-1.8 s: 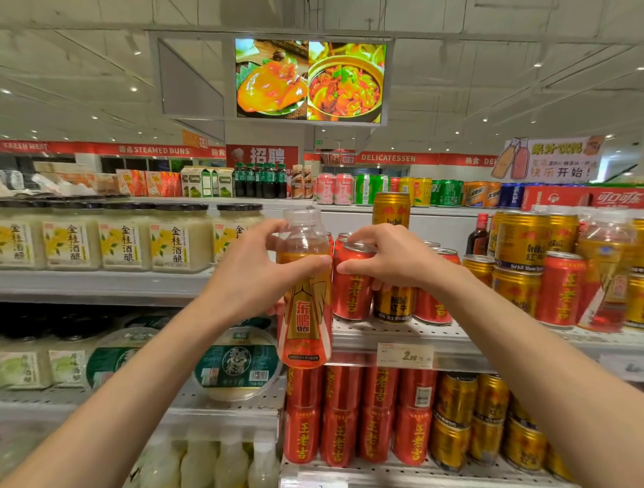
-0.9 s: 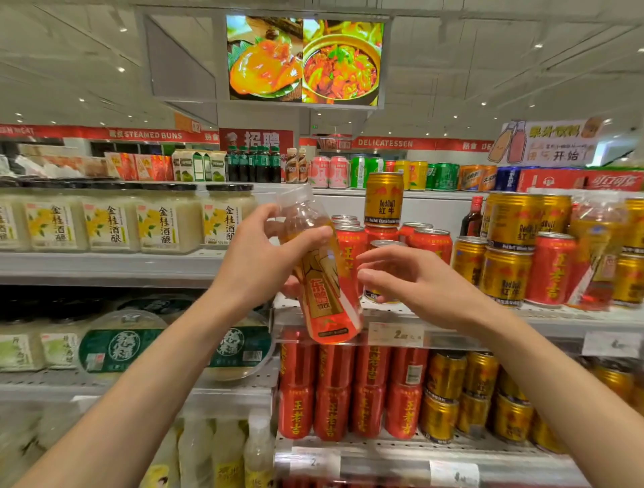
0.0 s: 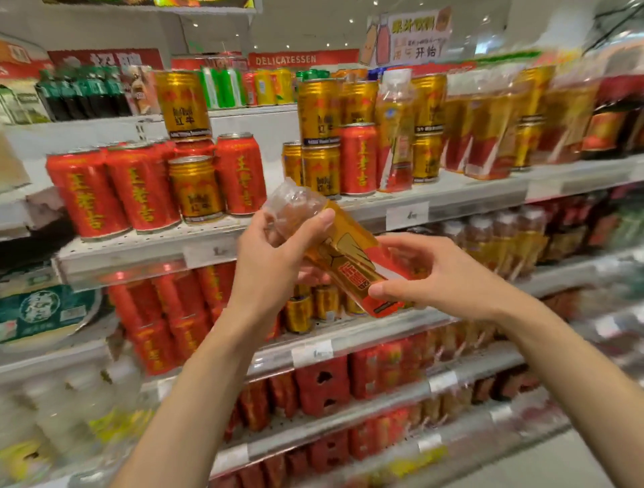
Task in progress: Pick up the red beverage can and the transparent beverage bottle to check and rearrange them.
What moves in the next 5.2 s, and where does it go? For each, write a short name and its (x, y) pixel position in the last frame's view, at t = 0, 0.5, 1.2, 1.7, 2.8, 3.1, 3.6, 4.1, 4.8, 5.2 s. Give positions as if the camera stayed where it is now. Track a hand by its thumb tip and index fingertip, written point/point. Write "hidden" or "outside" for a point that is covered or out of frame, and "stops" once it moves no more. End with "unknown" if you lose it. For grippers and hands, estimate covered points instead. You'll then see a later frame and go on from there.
transparent bottle of amber drink: (342, 250) (633, 216) outside (624, 112) (602, 112) (598, 113) (589, 114) (578, 115) (574, 113) (568, 114)
left hand: (329, 214)/(313, 202) (615, 180)/(575, 176) (641, 108)/(605, 112) (631, 84)/(603, 84) (622, 91)/(587, 51) (590, 126)/(575, 87) (573, 152)/(566, 111) (568, 152)/(566, 107) (560, 149)/(555, 105) (572, 145)/(558, 122)
right hand: (370, 289)/(363, 249) outside/(628, 217) outside (639, 140)/(608, 119) (597, 145)/(582, 124) (595, 145)/(589, 133) (590, 145)/(585, 131) (578, 147)/(583, 121) (577, 150)/(578, 115) (594, 141)/(587, 122)

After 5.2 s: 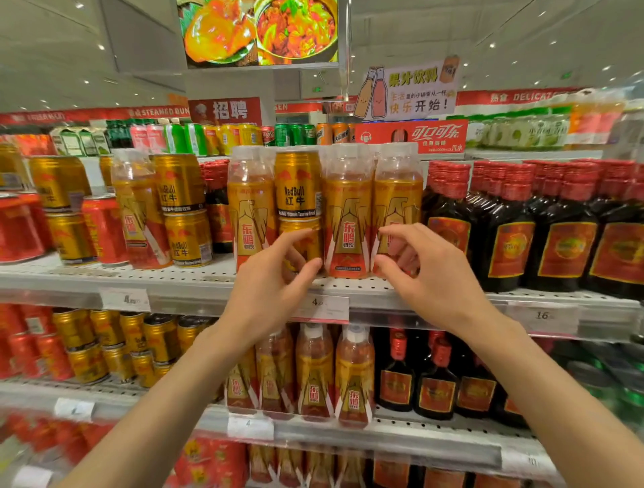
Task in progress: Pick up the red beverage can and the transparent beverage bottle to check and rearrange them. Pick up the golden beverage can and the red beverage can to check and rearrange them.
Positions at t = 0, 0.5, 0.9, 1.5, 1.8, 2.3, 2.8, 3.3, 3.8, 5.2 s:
golden Red Bull can: (298, 183) (298, 183) (298, 183) (296, 183) (303, 189) (298, 232) (219, 273) (224, 270) (202, 260) (103, 223)
left hand: (319, 257)/(313, 222) (252, 254)/(250, 236) (247, 234)/(246, 213) (248, 234)/(244, 209) (267, 234)/(254, 194) (293, 259)/(287, 209) (191, 300)/(198, 250) (196, 291)/(207, 246) (172, 280)/(187, 238) (39, 231)/(74, 204)
right hand: (378, 256)/(379, 226) (321, 228)/(327, 212) (280, 165)/(299, 138) (278, 160)/(307, 155) (296, 158)/(327, 166) (291, 204)/(319, 217) (207, 255)/(231, 270) (216, 249)/(242, 263) (194, 240)/(220, 252) (63, 194)/(89, 179)

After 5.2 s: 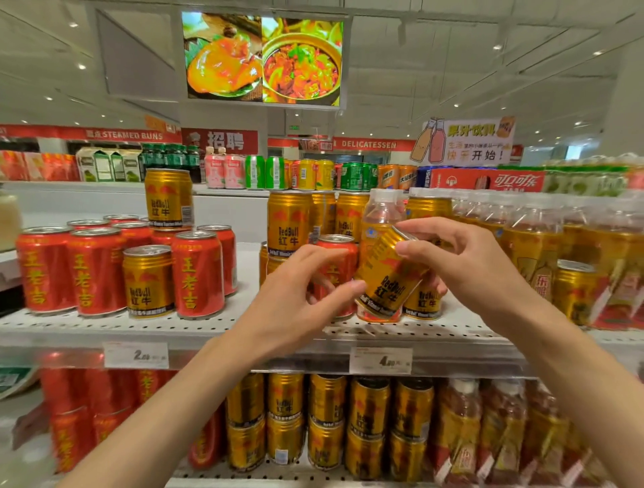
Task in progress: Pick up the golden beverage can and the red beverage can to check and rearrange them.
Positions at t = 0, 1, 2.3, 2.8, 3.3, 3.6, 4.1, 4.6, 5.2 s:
golden Red Bull can: (390, 272) (398, 284) (331, 285) (333, 276) stops
red beverage can: (335, 274) (337, 278) (259, 295) (299, 303) (298, 307) (196, 297) (70, 272) (45, 262) (44, 267)
golden Red Bull can: (149, 281) (149, 281) (149, 281) (149, 281) (149, 281) (149, 281) (149, 281) (144, 281) (126, 285)
left hand: (361, 284)/(353, 249) (359, 289)/(340, 236) (271, 289)/(252, 228) (305, 288)/(284, 244) (296, 291)/(277, 253) (160, 281)/(179, 242) (14, 246)/(48, 214) (8, 238)/(25, 199) (11, 240)/(26, 201)
right hand: (398, 242)/(397, 223) (401, 258)/(396, 234) (318, 261)/(324, 253) (332, 328)/(330, 285) (309, 351)/(313, 295) (190, 343)/(212, 289) (39, 310)/(77, 261) (108, 264)/(139, 250) (90, 279)/(124, 262)

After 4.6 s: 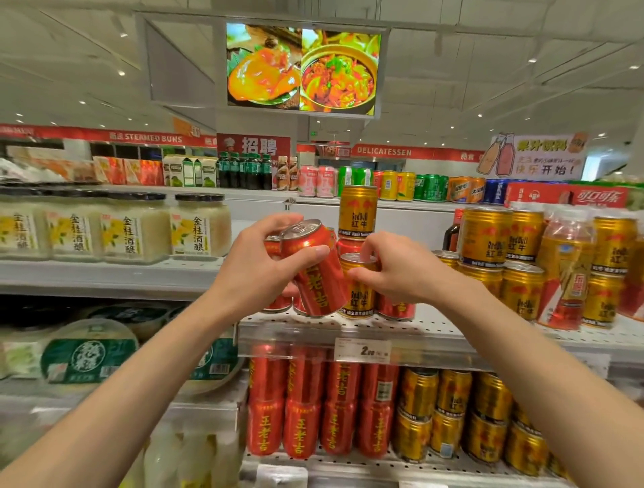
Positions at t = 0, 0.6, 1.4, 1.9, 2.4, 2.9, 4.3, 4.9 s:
red beverage can: (314, 268) (312, 272) (359, 280) stops
golden Red Bull can: (358, 286) (363, 289) (432, 301) (430, 303) (425, 298) (437, 298) (549, 243) (525, 240)
left hand: (322, 248)/(304, 213) (320, 249)/(303, 216) (383, 258)/(373, 236) (371, 273)/(374, 235) (368, 282)/(371, 259) (405, 299)/(395, 281) (511, 269)/(469, 235) (518, 261)/(474, 232)
right hand: (346, 270)/(362, 258) (354, 284)/(379, 269) (427, 293)/(445, 276) (424, 292)/(442, 277) (427, 279)/(441, 273) (448, 279)/(458, 275) (559, 226)/(557, 205) (529, 223)/(524, 202)

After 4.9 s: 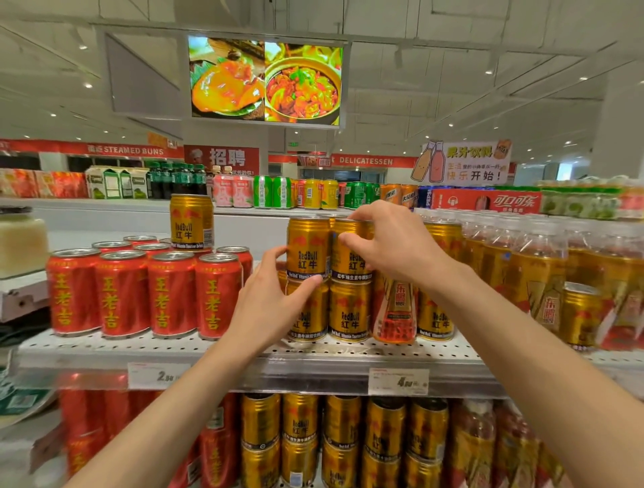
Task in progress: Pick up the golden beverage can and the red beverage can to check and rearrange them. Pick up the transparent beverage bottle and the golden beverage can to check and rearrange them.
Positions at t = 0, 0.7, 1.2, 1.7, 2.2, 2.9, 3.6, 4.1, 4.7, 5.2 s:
transparent bottle of amber drink: (395, 292) (395, 292) (395, 292) (395, 292) (405, 281) (446, 301) (531, 388) outside outside outside
left hand: (324, 272)/(295, 241) (322, 272)/(296, 241) (301, 286)/(279, 260) (388, 304)/(377, 287) (395, 310)/(379, 285) (429, 335)/(392, 291) (511, 392)/(478, 348) outside outside (622, 298)/(578, 270)
right hand: (337, 231)/(347, 208) (343, 239)/(351, 207) (431, 283)/(435, 269) (403, 225)/(403, 198) (396, 230)/(400, 203) (516, 243)/(505, 253) (630, 360)/(587, 365) outside outside outside

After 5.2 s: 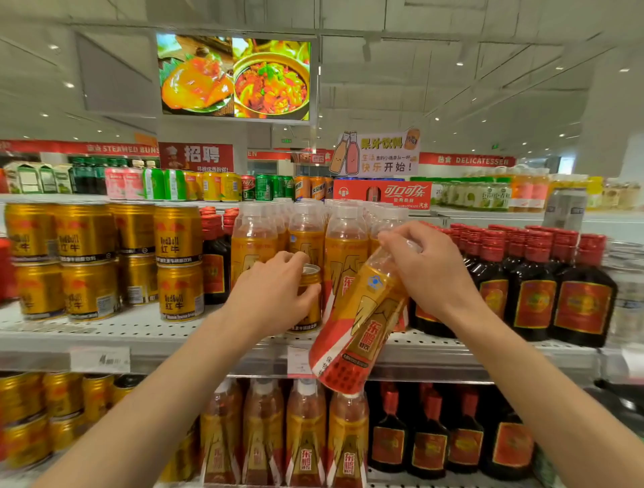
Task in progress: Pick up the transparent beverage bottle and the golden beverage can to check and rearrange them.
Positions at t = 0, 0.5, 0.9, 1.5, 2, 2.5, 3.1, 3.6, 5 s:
transparent bottle of amber drink: (365, 314) (376, 327) (368, 314) (303, 271) (299, 269) stops
golden Red Bull can: (307, 297) (308, 302) (286, 303) (234, 311) (233, 318) (240, 315) (240, 323) (266, 329) (43, 304)
left hand: (322, 278)/(308, 252) (339, 294)/(305, 257) (314, 289)/(291, 250) (256, 296)/(247, 258) (248, 305)/(228, 244) (258, 292)/(233, 242) (246, 301)/(239, 272) (265, 306)/(259, 281) (24, 287)/(55, 265)
right hand: (384, 229)/(380, 247) (389, 242)/(388, 259) (375, 227)/(376, 242) (288, 197)/(303, 202) (282, 245)/(302, 190) (283, 253)/(306, 194) (298, 286)/(307, 256) (281, 360)/(289, 318) (23, 341)/(72, 299)

